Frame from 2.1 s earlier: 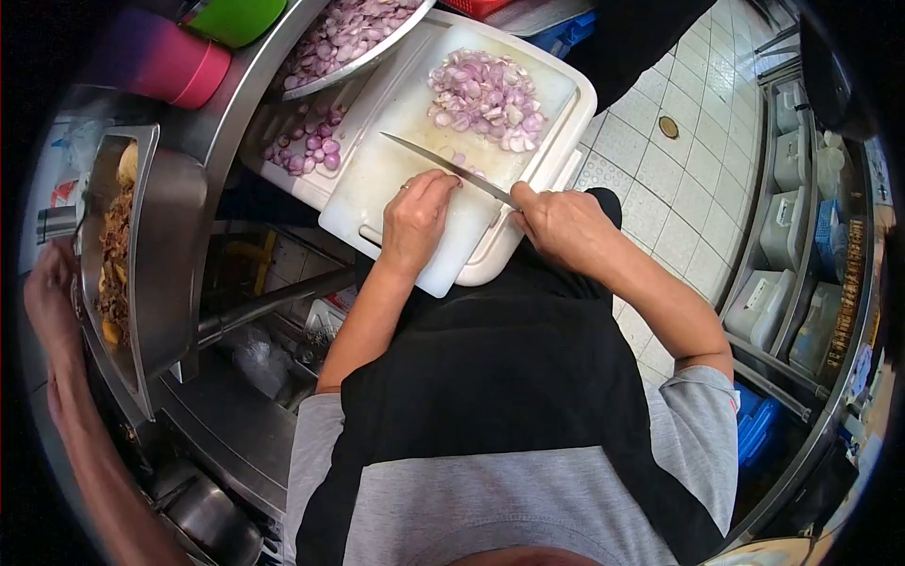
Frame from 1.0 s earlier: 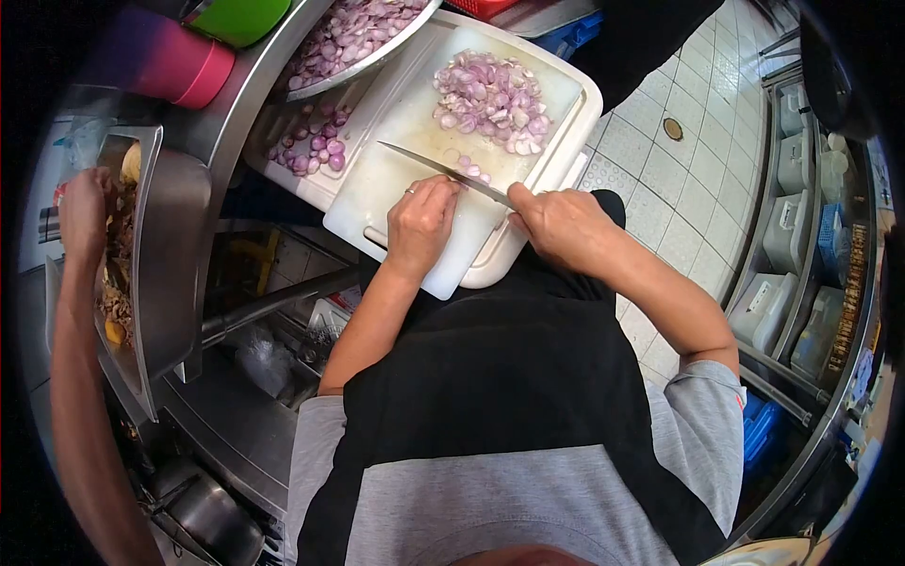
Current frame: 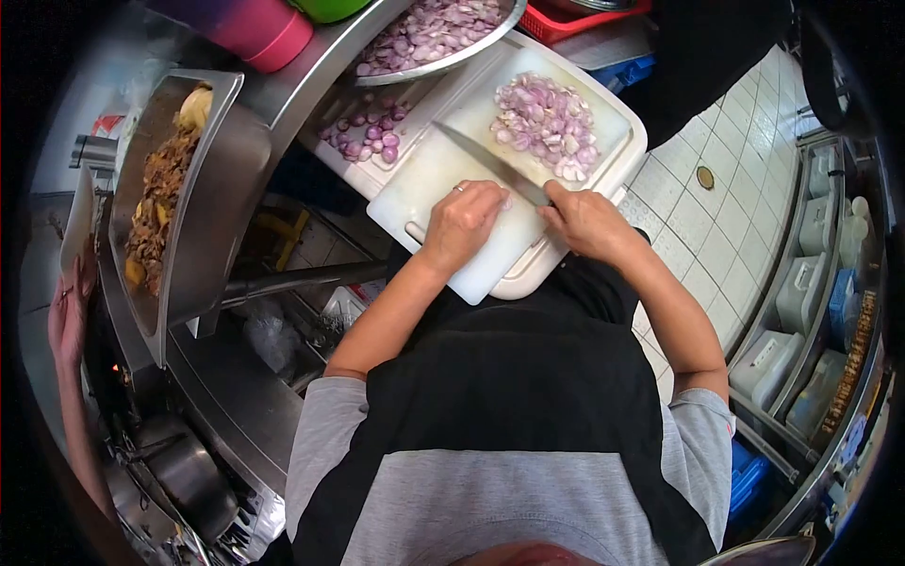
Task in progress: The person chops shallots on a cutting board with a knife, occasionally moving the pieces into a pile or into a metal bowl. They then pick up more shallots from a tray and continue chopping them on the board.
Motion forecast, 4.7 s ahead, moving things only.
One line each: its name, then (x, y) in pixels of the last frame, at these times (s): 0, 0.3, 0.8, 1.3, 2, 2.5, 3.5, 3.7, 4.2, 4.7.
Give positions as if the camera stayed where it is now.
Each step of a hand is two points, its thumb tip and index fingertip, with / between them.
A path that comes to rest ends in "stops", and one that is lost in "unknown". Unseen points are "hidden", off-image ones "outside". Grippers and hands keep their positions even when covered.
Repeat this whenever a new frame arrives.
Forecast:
kitchen knife: (498, 166) (512, 213) (531, 150) (512, 184) (494, 184) (487, 180) (490, 169) (504, 184) (535, 164) (518, 192)
peeled purple shallot: (505, 201) (521, 182) hidden hidden hidden hidden hidden hidden hidden hidden
peeled purple shallot: hidden hidden (455, 128) (496, 192) (494, 190) (494, 189) (491, 189) (524, 179) hidden hidden
peeled purple shallot: hidden hidden hidden hidden hidden hidden hidden hidden (484, 176) (500, 195)
left hand: (495, 199)/(501, 195) (402, 113)/(413, 102) (456, 133)/(458, 125) (469, 196)/(471, 186) (484, 200)/(491, 194) (482, 200)/(490, 195) (468, 192)/(478, 182) (398, 124)/(406, 109) (479, 188)/(485, 164) (496, 199)/(497, 190)
right hand: (543, 212)/(558, 201) (567, 258)/(582, 246) (572, 197)/(581, 190) (559, 238)/(574, 229) (548, 233)/(562, 223) (538, 228)/(549, 217) (533, 212)/(545, 204) (554, 232)/(566, 222) (573, 216)/(587, 210) (568, 248)/(584, 238)

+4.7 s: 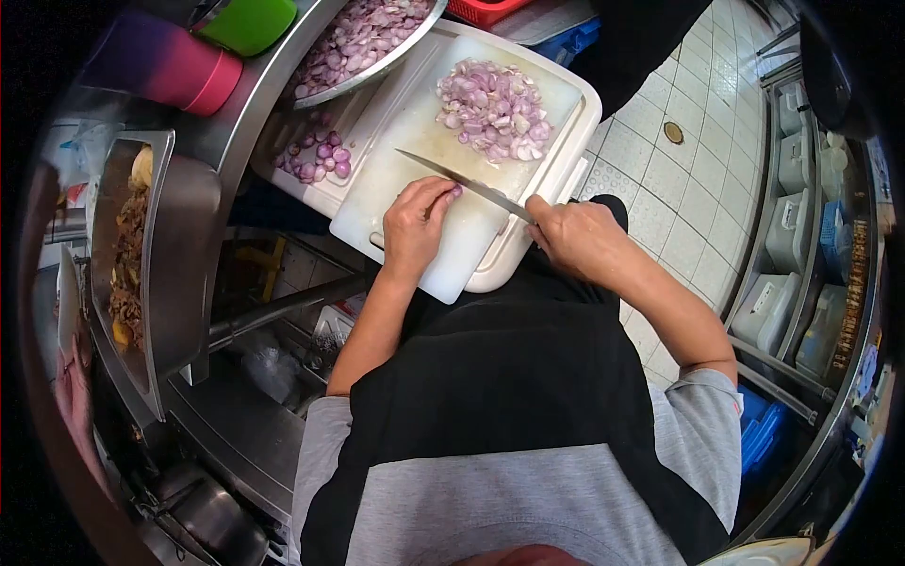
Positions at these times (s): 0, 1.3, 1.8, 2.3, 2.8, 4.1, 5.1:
kitchen knife: (471, 184) (450, 177) (449, 180) (451, 181) (450, 172) (454, 182) (449, 172)
right hand: (533, 231)/(548, 217) (503, 223)/(516, 208) (500, 223)/(514, 209) (503, 225)/(518, 209) (497, 211)/(506, 198) (501, 225)/(516, 210) (506, 220)/(518, 210)

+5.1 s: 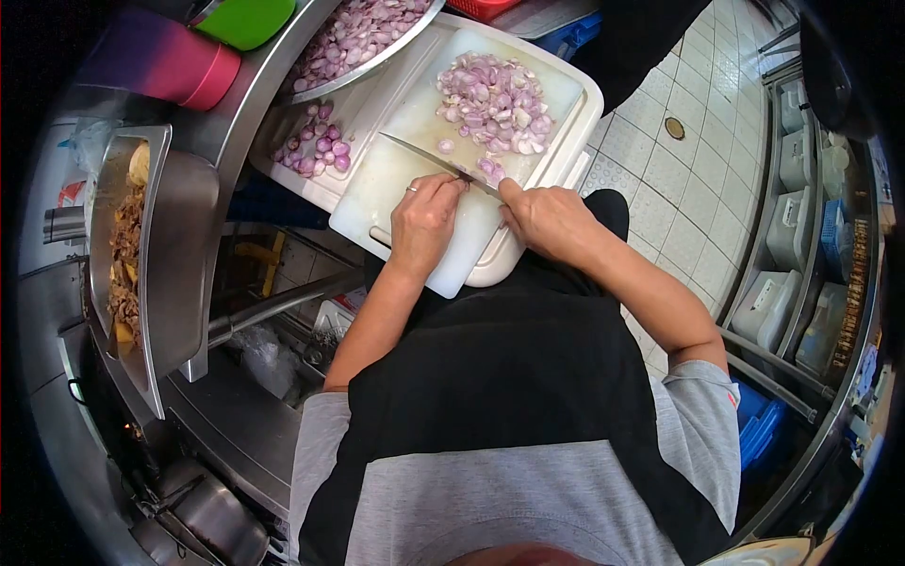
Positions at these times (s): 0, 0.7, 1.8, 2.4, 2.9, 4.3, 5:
kitchen knife: (450, 166) (462, 178) (462, 179) (443, 140) (472, 168) (463, 139) (472, 141)
left hand: (455, 196)/(461, 187) (454, 197)/(459, 188) (453, 196)/(457, 190) (449, 187)/(446, 179) (342, 134)/(347, 135) (277, 145)/(272, 139) (351, 151)/(350, 139)
right hand: (507, 214)/(520, 204) (521, 229)/(535, 215) (520, 229)/(535, 216) (503, 182)/(515, 168) (529, 208)/(539, 197) (519, 192)/(531, 178) (532, 194)/(532, 180)

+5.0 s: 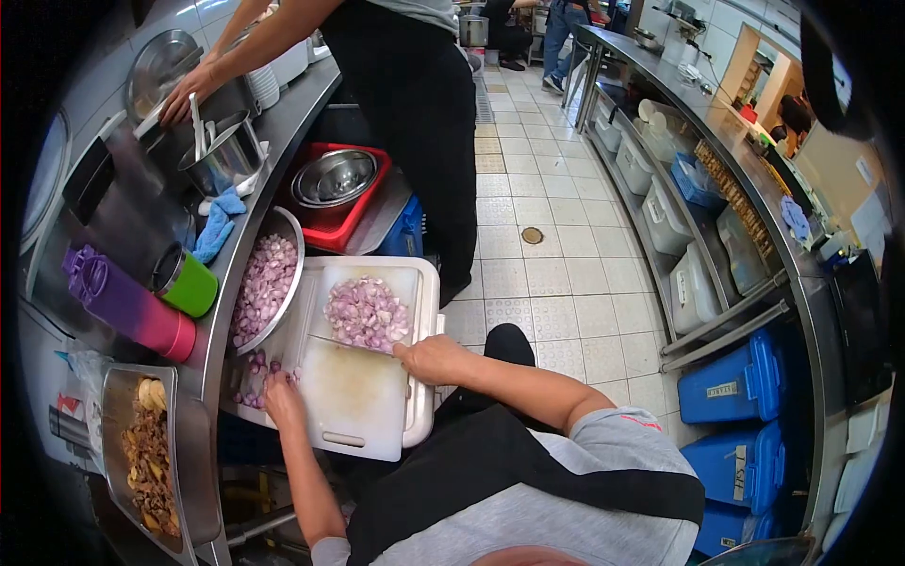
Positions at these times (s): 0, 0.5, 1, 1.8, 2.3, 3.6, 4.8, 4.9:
kitchen knife: (358, 347) (353, 346) (361, 366) (349, 365) (348, 366) (345, 367) (362, 371) (362, 371)
left hand: (288, 382)/(285, 373) (348, 372)/(345, 368) (358, 379)/(355, 374) stops
right hand: (411, 362)/(408, 353) (402, 364)/(405, 353) (409, 383)/(414, 368) (398, 378)/(400, 370) (396, 380)/(399, 370) (391, 384)/(395, 372) (411, 389)/(417, 374) (411, 388)/(414, 374)

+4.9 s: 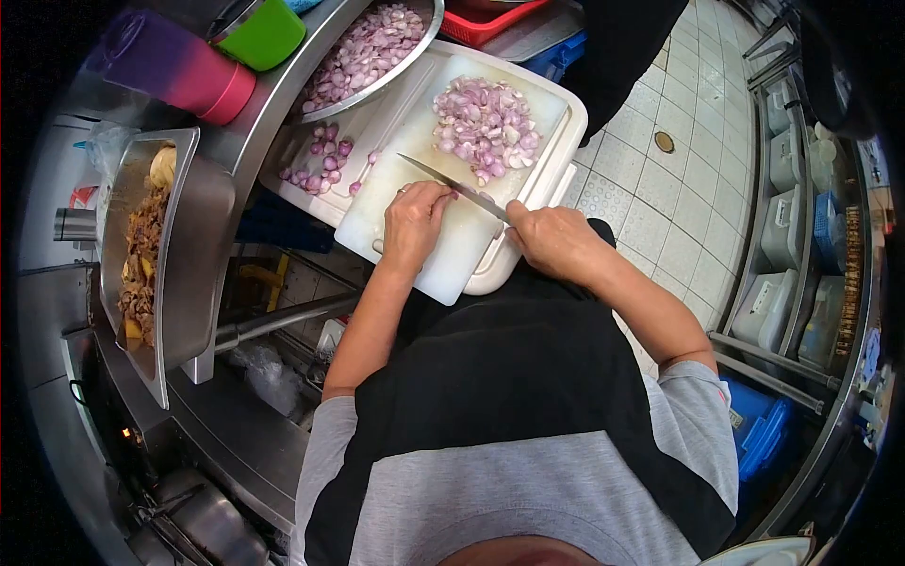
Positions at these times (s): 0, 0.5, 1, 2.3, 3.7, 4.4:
peeled purple shallot: (355, 188) (355, 188) (355, 188) (355, 188) (429, 195) (441, 196)
left hand: (445, 198)/(446, 191) (444, 199)/(445, 193) (442, 200)/(445, 192) (445, 200)/(444, 196) (427, 200)/(425, 187) (432, 202)/(433, 190)

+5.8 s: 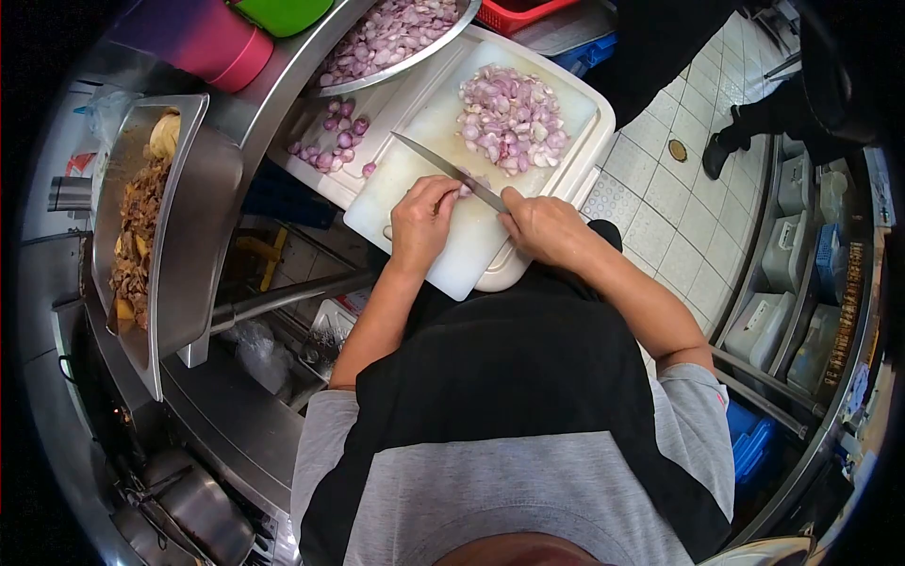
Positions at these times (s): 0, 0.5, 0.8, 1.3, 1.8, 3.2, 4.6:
kitchen knife: (458, 175) (455, 176) (470, 185) (468, 185) (456, 175) (486, 191) (470, 183)
right hand: (504, 220)/(517, 208) (500, 221)/(514, 208) (519, 234)/(535, 221) (518, 235)/(535, 221) (497, 220)/(511, 207) (531, 238)/(546, 224) (514, 228)/(529, 215)

